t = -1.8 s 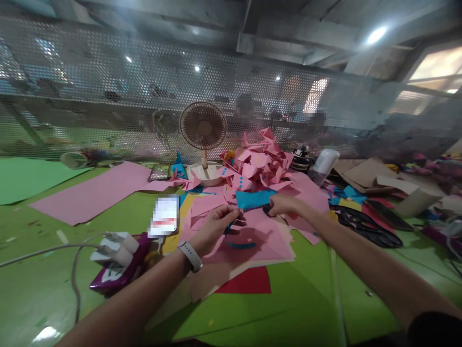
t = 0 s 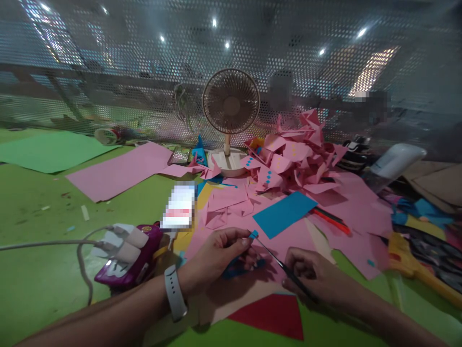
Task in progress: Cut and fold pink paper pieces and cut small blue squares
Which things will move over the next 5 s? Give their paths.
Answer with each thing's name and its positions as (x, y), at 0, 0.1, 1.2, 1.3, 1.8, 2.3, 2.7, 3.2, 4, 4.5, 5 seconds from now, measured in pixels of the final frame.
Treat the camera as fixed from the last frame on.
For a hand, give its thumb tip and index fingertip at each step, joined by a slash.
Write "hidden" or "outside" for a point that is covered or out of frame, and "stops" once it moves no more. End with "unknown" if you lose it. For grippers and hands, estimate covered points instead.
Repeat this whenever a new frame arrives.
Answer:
black-handled scissors: (284, 267) (285, 267) (284, 264) (284, 265) (284, 264) (285, 269) (285, 269) (286, 269) (285, 245) (263, 267) (263, 267)
thin blue paper strip: (232, 264) (233, 264) (233, 263) (233, 263) (229, 263) (229, 265) (229, 264) (229, 264) (238, 270) (250, 260) (252, 261)
left hand: (255, 241)/(256, 242) (256, 241)/(256, 242) (256, 242)/(255, 252) (256, 242)/(254, 252) (252, 237)/(249, 242) (253, 238)/(254, 243) (253, 239)/(255, 243) (253, 238)/(255, 242) (257, 252)/(258, 260) (256, 264)/(259, 271) (256, 265)/(257, 273)
right hand: (277, 287)/(291, 280) (277, 288)/(291, 281) (278, 282)/(295, 279) (278, 282)/(295, 279) (281, 282)/(296, 280) (280, 284)/(294, 283) (280, 287)/(295, 284) (278, 286)/(295, 283) (292, 256)/(294, 252) (233, 211)/(227, 195) (184, 200)/(184, 176)

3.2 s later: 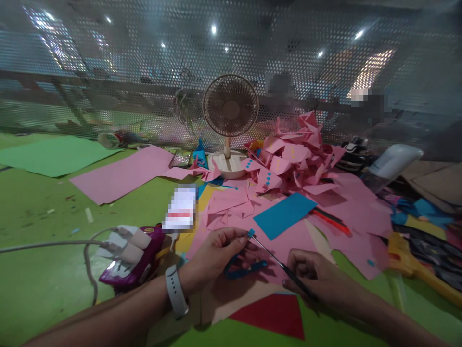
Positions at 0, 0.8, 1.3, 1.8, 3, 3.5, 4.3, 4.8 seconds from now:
black-handled scissors: (285, 268) (285, 245) (262, 265) (262, 265) (288, 248) (289, 244) (280, 259) (281, 263)
thin blue paper strip: (230, 264) (239, 269) (250, 259) (252, 261) (230, 252) (229, 258) (227, 262) (226, 261)
left hand: (253, 238)/(255, 242) (257, 252)/(258, 260) (255, 263)/(259, 271) (256, 264)/(257, 273) (244, 228)/(245, 230) (248, 234)/(248, 239) stops
right hand: (278, 285)/(295, 282) (292, 256)/(294, 252) (233, 212)/(227, 196) (186, 202)/(185, 178) (304, 257)/(306, 250) (302, 257)/(304, 254) (278, 278)/(292, 272) (277, 282)/(291, 275)

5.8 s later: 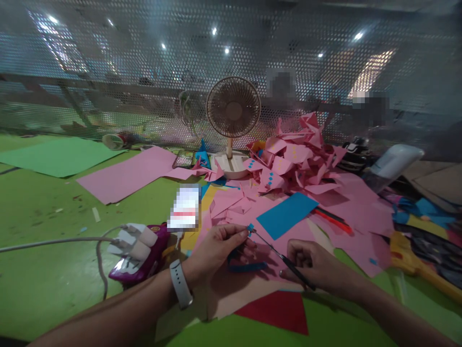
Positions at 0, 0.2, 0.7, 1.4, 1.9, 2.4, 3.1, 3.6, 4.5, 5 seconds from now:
left hand: (252, 232)/(253, 241) (251, 232)/(251, 239) (251, 232)/(251, 242) (251, 233)/(253, 240) (252, 232)/(253, 240) (252, 232)/(252, 241) (248, 230)/(254, 227) (252, 234)/(257, 236) (253, 235)/(257, 238) (252, 234)/(255, 234)

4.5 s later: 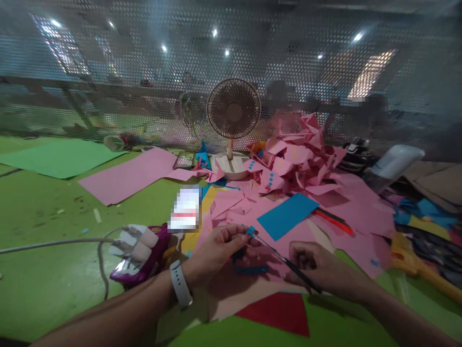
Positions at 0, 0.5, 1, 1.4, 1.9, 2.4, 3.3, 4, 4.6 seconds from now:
black-handled scissors: (288, 262) (287, 262) (287, 254) (286, 251) (287, 255) (289, 263) (288, 263) (288, 257) (290, 256)
left hand: (253, 236)/(257, 239) (252, 235)/(256, 235) (250, 238)/(250, 229) (248, 231)/(251, 222) (250, 230)/(250, 224) (252, 235)/(255, 229) (252, 237)/(252, 232) (253, 234)/(250, 242) (249, 231)/(249, 240)
right hand: (282, 282)/(299, 272) (282, 280)/(300, 272) (281, 270)/(298, 265) (281, 267)/(297, 263) (280, 274)/(297, 268) (285, 277)/(299, 272) (283, 285)/(299, 272) (282, 274)/(299, 268) (282, 270)/(299, 268)

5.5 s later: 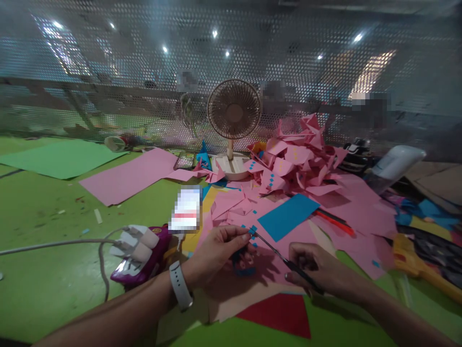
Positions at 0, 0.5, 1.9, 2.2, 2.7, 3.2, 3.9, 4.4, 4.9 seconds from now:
right hand: (282, 283)/(300, 274) (281, 282)/(299, 274) (281, 273)/(299, 267) (281, 276)/(299, 272) (279, 282)/(296, 276) (279, 280)/(295, 275) (279, 280)/(294, 275) (277, 282)/(295, 275) (277, 276)/(297, 271)

